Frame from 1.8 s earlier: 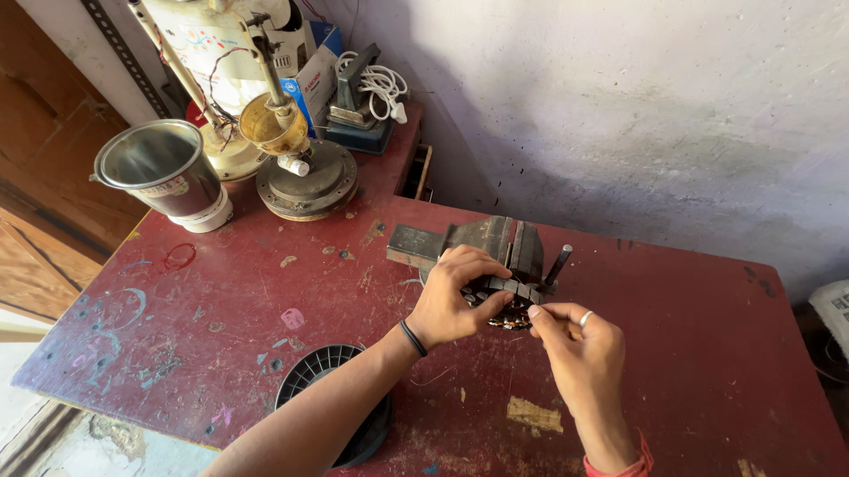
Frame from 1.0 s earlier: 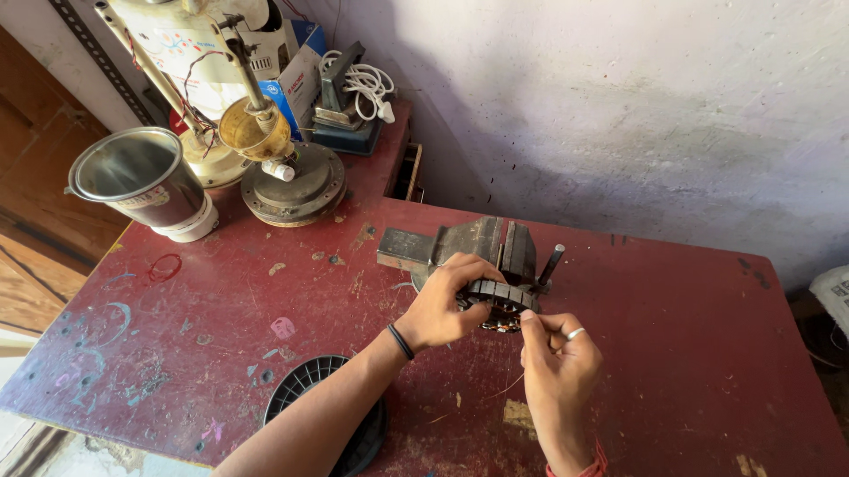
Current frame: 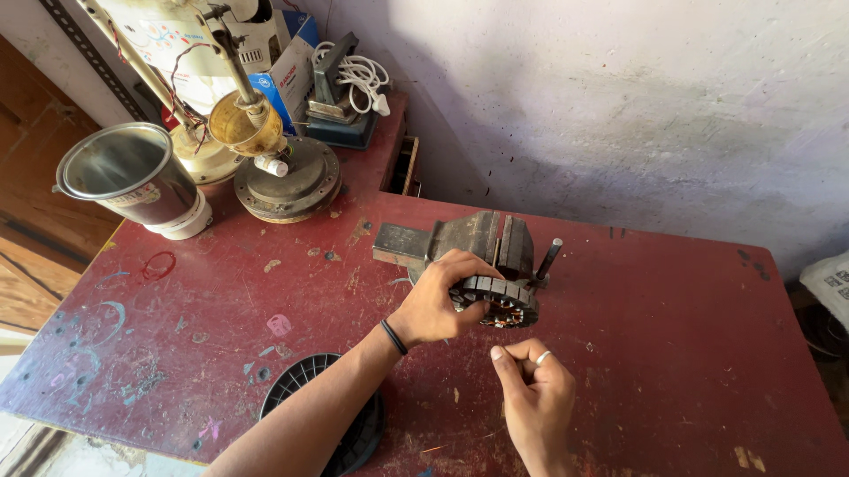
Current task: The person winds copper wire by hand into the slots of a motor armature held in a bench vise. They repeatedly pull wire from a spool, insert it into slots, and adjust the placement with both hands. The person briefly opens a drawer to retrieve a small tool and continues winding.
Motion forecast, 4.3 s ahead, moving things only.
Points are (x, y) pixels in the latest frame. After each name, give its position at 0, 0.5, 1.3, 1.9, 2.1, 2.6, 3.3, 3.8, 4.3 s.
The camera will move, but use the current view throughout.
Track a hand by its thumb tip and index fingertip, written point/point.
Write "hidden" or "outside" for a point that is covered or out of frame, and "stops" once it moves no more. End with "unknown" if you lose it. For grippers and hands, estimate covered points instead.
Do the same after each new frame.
thin copper wire: (496, 348) (451, 401) (500, 313) (501, 311) (496, 312) (485, 316) (480, 313) (480, 391) (525, 296)
left hand: (480, 309)/(496, 282) (497, 314)/(495, 285) (486, 308)/(500, 263) (484, 305)/(502, 269) (476, 297)/(499, 264) (460, 304)/(494, 278) (463, 312)/(499, 294) (499, 326)/(500, 310) (496, 305)/(491, 284)
right hand: (497, 350)/(498, 366) (454, 401)/(459, 420) (501, 311)/(527, 257) (502, 307)/(531, 271) (528, 307)/(549, 297) (487, 317)/(487, 318) (488, 317)/(481, 320) (498, 385)/(483, 385) (528, 305)/(530, 290)

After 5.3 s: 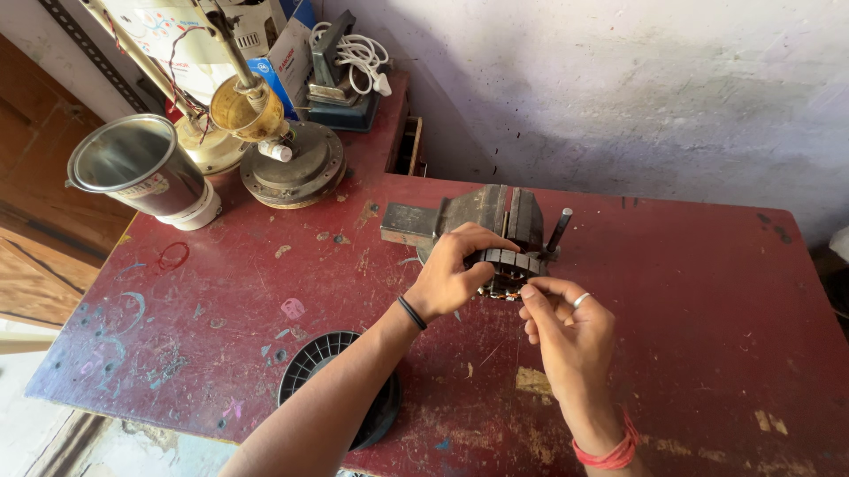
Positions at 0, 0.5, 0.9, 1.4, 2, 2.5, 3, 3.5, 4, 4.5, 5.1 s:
thin copper wire: (524, 286) (522, 294) (517, 308) (514, 322) (494, 347) (471, 394) (515, 302) (510, 314) (499, 362) (539, 279) (525, 256)
left hand: (485, 274)/(511, 250) (488, 274)/(513, 253) (492, 275)/(510, 255) (492, 277)/(510, 255) (510, 285)/(513, 245) (501, 283)/(513, 246) (495, 280)/(504, 248) (477, 291)/(512, 282) (512, 307)/(514, 296) (501, 281)/(497, 262) (493, 276)/(501, 245)
right hand: (529, 293)/(528, 286) (529, 297)/(525, 289) (528, 313)/(522, 302) (522, 325)/(514, 321) (495, 354)/(488, 356) (479, 401)/(467, 399) (521, 314)/(511, 310) (514, 321)/(510, 323) (507, 367)/(502, 370) (548, 288)/(546, 278) (529, 260)/(537, 247)

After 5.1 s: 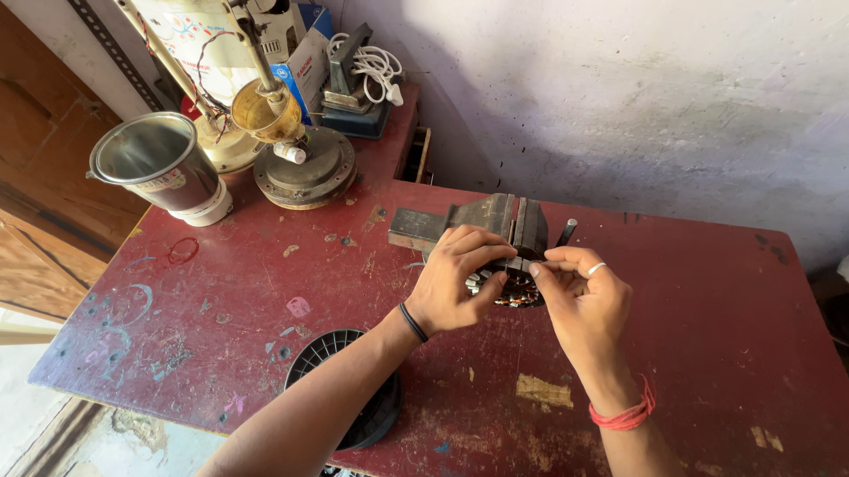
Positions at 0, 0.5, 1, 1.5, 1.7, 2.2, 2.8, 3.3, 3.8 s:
thin copper wire: (535, 262) (531, 256) (543, 293) (496, 299) (499, 307) (492, 338) (485, 377) (432, 434) (400, 450)
left hand: (502, 282)/(510, 252) (496, 284)/(507, 250) (499, 285)/(512, 253) (496, 287)/(514, 257) (496, 286)/(515, 257) (499, 286)/(515, 256) (517, 292)/(525, 251) (515, 287)/(519, 246) (467, 239)/(484, 189)
right hand: (537, 268)/(545, 255) (537, 258)/(539, 250) (551, 305)/(548, 298) (499, 307)/(495, 309) (502, 312)/(496, 314) (497, 340)/(491, 353) (489, 367)/(490, 393) (438, 433)/(444, 447) (474, 433)/(469, 403)

